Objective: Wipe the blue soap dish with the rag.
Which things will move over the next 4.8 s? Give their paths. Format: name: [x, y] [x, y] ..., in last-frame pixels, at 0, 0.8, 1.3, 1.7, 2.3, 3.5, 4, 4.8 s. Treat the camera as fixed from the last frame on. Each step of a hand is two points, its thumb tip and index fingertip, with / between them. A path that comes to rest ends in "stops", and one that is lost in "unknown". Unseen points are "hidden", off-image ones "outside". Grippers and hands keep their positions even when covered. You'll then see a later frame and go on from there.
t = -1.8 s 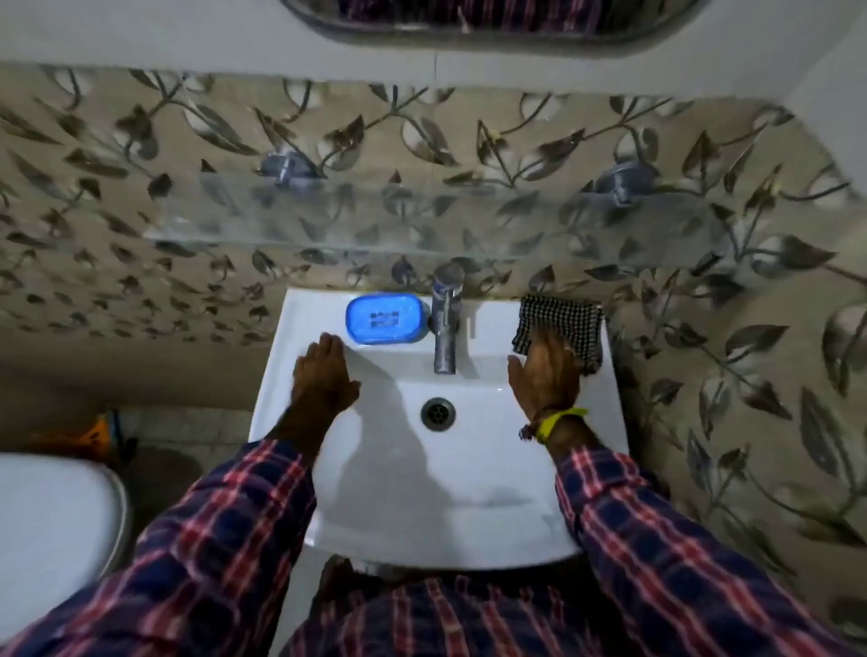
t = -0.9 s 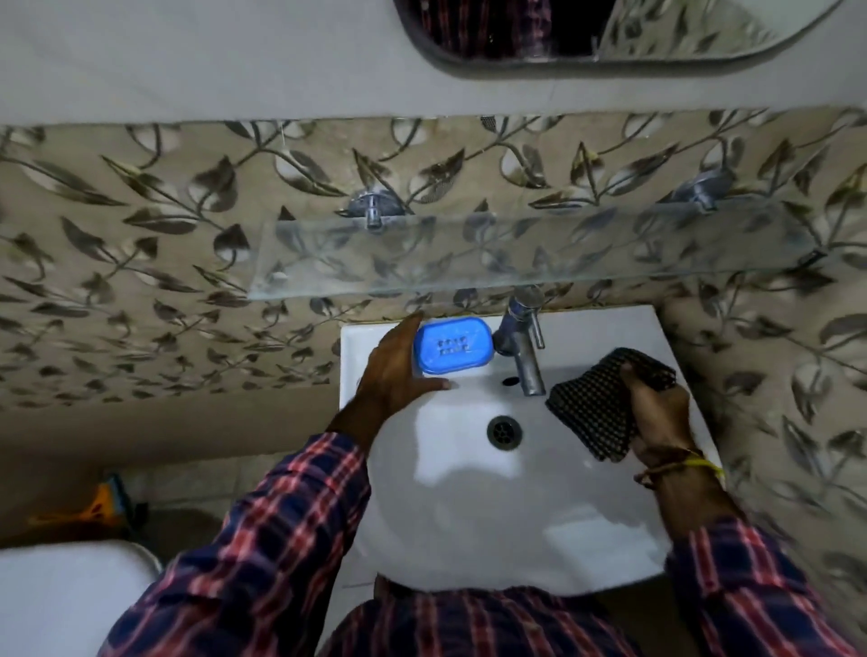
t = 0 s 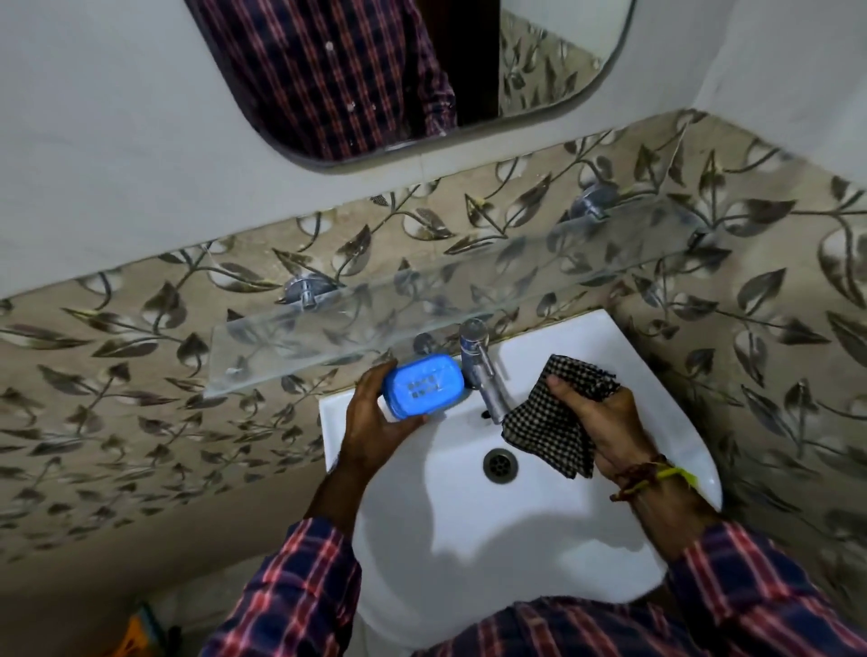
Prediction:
blue plastic soap dish: [424, 386] [445, 468] [465, 481] [476, 466] [472, 459] [469, 429] [463, 440] [454, 466]
black and white checkered rag: [558, 415] [539, 458] [539, 460] [530, 464] [518, 470] [519, 498] [519, 520] [503, 526]
left hand: [428, 418]/[394, 367] [396, 435]/[429, 421] [445, 441]/[464, 420] [451, 425]/[480, 411] [457, 417]/[480, 408] [447, 388]/[476, 373] [442, 393]/[472, 384] [413, 411]/[476, 439]
right hand: [550, 382]/[554, 375] [512, 440]/[513, 425] [511, 437]/[509, 421] [493, 430]/[494, 427] [483, 438]/[474, 420] [477, 472]/[470, 450] [473, 487]/[469, 483] [468, 517]/[471, 508]

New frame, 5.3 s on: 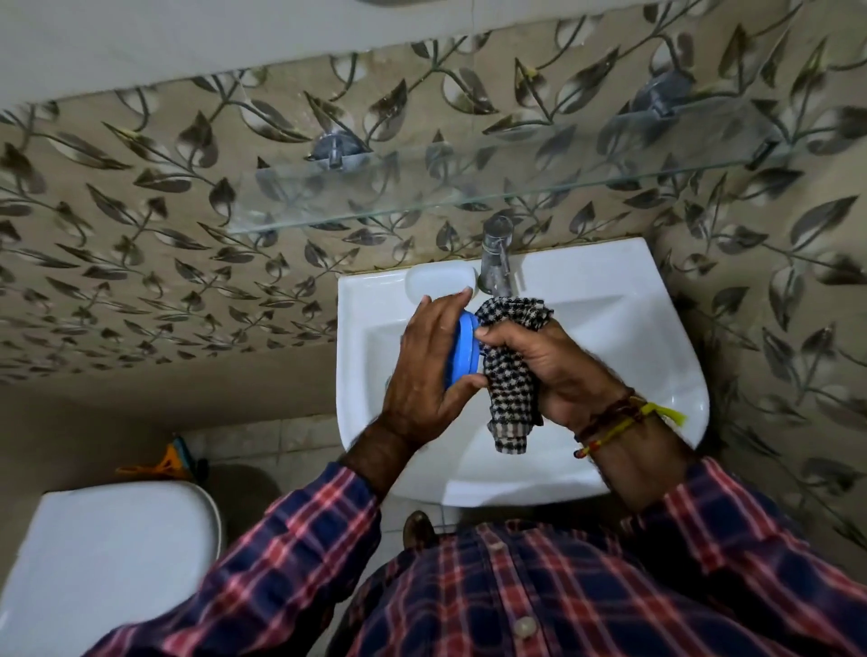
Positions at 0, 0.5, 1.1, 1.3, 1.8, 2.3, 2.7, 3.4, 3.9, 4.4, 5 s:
blue plastic soap dish: [463, 350] [443, 337] [445, 340] [448, 330] [446, 321] [439, 327] [460, 320] [441, 335] [435, 354] [423, 344] [445, 333]
black and white checkered rag: [511, 371] [487, 388] [488, 371] [488, 382] [487, 376] [478, 393] [504, 375] [485, 380] [477, 389] [477, 398] [473, 383]
left hand: [481, 356]/[460, 291] [423, 306]/[455, 279] [412, 277]/[467, 290] [407, 270]/[469, 285] [410, 258]/[467, 279] [409, 256]/[459, 283] [459, 326]/[430, 266] [417, 305]/[452, 299] [393, 296]/[444, 318] [376, 266]/[430, 306] [387, 293]/[474, 315]
right hand: [472, 334]/[467, 326] [454, 348]/[452, 334] [452, 335]/[447, 323] [448, 353]/[454, 342] [450, 350]/[448, 348] [435, 379]/[442, 368] [463, 342]/[464, 335] [453, 347]/[445, 333] [439, 368]/[437, 359] [435, 405]/[441, 378] [440, 387]/[453, 373]

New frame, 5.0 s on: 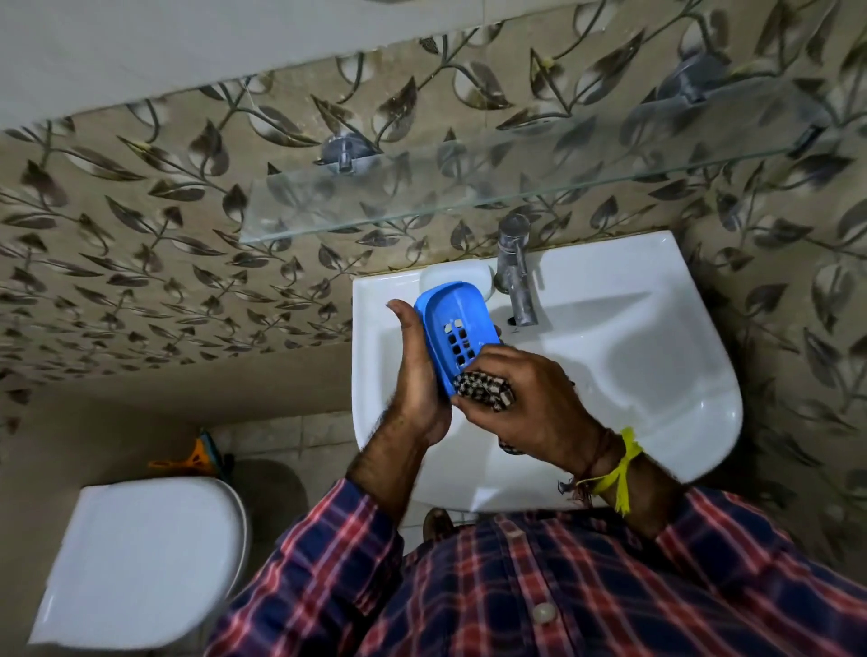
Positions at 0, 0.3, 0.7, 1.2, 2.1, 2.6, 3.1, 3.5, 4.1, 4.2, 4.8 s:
blue plastic soap dish: [458, 340] [452, 350] [470, 365] [447, 366] [453, 347] [450, 342] [445, 339] [449, 335] [466, 358] [461, 357] [450, 341]
black and white checkered rag: [488, 393] [537, 366] [479, 346] [457, 367] [491, 389] [485, 391] [469, 375] [482, 362] [476, 324] [462, 334] [479, 343]
left hand: [397, 301]/[488, 320] [403, 296]/[463, 298] [432, 313]/[487, 315] [401, 316]/[466, 314] [405, 292]/[475, 299] [406, 284]/[481, 299] [403, 282]/[476, 301] [402, 282]/[478, 300] [423, 298]/[489, 311] [424, 303]/[488, 313] [415, 282]/[474, 302]
right hand: [453, 397]/[466, 382] [502, 336]/[506, 331] [479, 365]/[472, 321] [455, 381]/[425, 335] [448, 382]/[451, 379] [492, 390]/[455, 384] [472, 378]/[441, 367] [485, 366]/[468, 349] [482, 341]/[461, 313] [471, 344]/[447, 318] [482, 346]/[463, 331]

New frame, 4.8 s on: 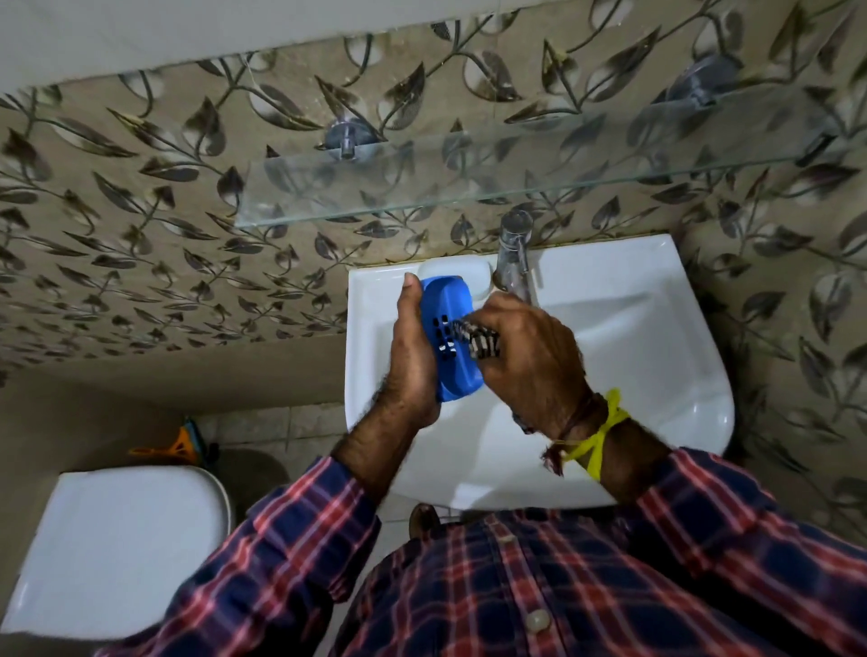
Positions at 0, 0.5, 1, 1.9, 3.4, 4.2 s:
blue plastic soap dish: [450, 337] [447, 327] [481, 330] [441, 306] [428, 360] [433, 346]
black and white checkered rag: [480, 340] [480, 358] [514, 399] [541, 369] [463, 335] [480, 341]
left hand: [417, 275]/[475, 298] [416, 268]/[468, 295] [461, 277]/[495, 277] [466, 268]/[449, 256] [435, 334]/[426, 321] [429, 324]/[420, 324]
right hand: [483, 343]/[464, 327] [493, 352]/[468, 346] [478, 386]/[478, 382] [532, 356]/[524, 345] [462, 340]/[447, 289] [492, 336]/[466, 299]

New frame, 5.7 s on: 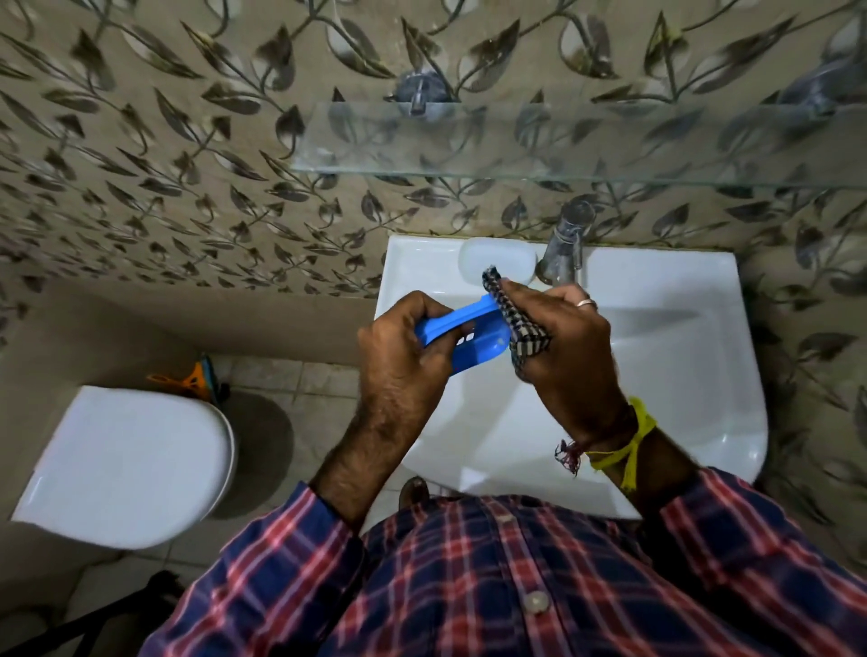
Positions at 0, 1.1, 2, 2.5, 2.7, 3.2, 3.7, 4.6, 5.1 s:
blue plastic soap dish: [465, 336] [466, 341] [475, 316] [479, 313] [465, 300] [482, 309] [470, 323] [453, 326] [469, 314]
black and white checkered rag: [519, 326] [508, 309] [533, 335] [532, 310] [534, 339] [549, 351] [529, 336] [559, 340] [517, 372]
left hand: [455, 326]/[447, 328] [473, 304]/[463, 309] [479, 279]/[467, 282] [482, 274]/[472, 272] [461, 262]/[459, 260] [479, 284]/[466, 257] [453, 281]/[493, 279] [463, 297]/[448, 282] [482, 277]/[484, 261]
right hand: [527, 324]/[510, 277] [517, 310]/[501, 256] [534, 327]/[514, 310] [537, 309]/[514, 297] [530, 318]/[525, 319] [529, 295]/[535, 298] [513, 329]/[505, 307] [555, 313]/[547, 290] [528, 352]/[494, 341]

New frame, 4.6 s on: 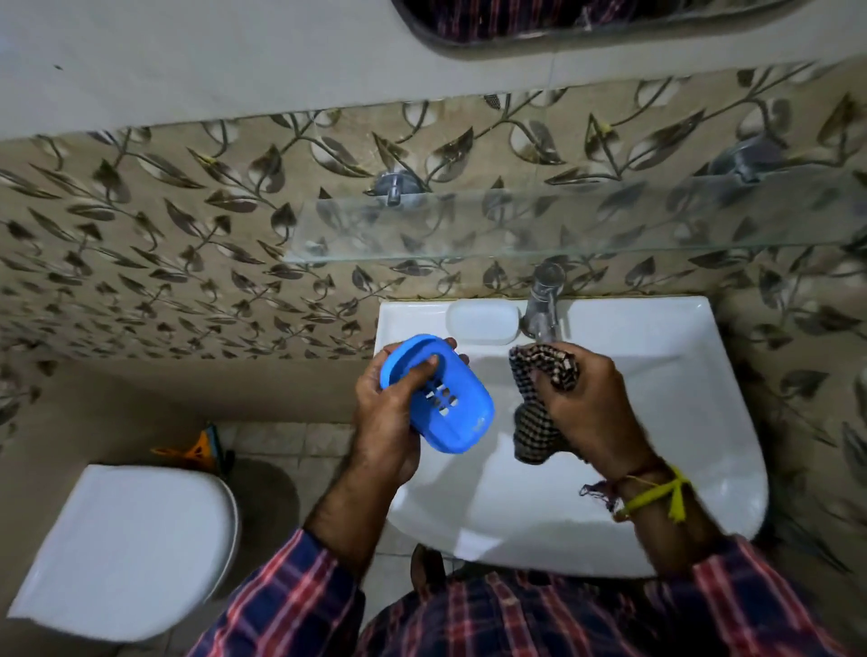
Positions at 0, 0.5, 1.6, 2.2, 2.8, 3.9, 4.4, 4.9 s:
blue plastic soap dish: [438, 393] [448, 383] [466, 402] [443, 404] [426, 341] [460, 332] [470, 346] [461, 317]
black and white checkered rag: [539, 400] [499, 435] [520, 366] [495, 419] [492, 396] [524, 352] [506, 317] [522, 317]
left hand: [443, 366]/[431, 350] [458, 347]/[456, 336] [472, 356]/[464, 336] [445, 356]/[433, 341] [409, 287]/[397, 282] [468, 311]/[447, 311] [489, 320]/[467, 295] [471, 284]/[451, 280]
right hand: [533, 374]/[523, 352] [508, 415]/[475, 407] [518, 384]/[493, 325] [516, 437]/[480, 365] [508, 404]/[485, 340] [540, 353]/[526, 287] [508, 304]/[495, 268] [503, 320]/[513, 270]

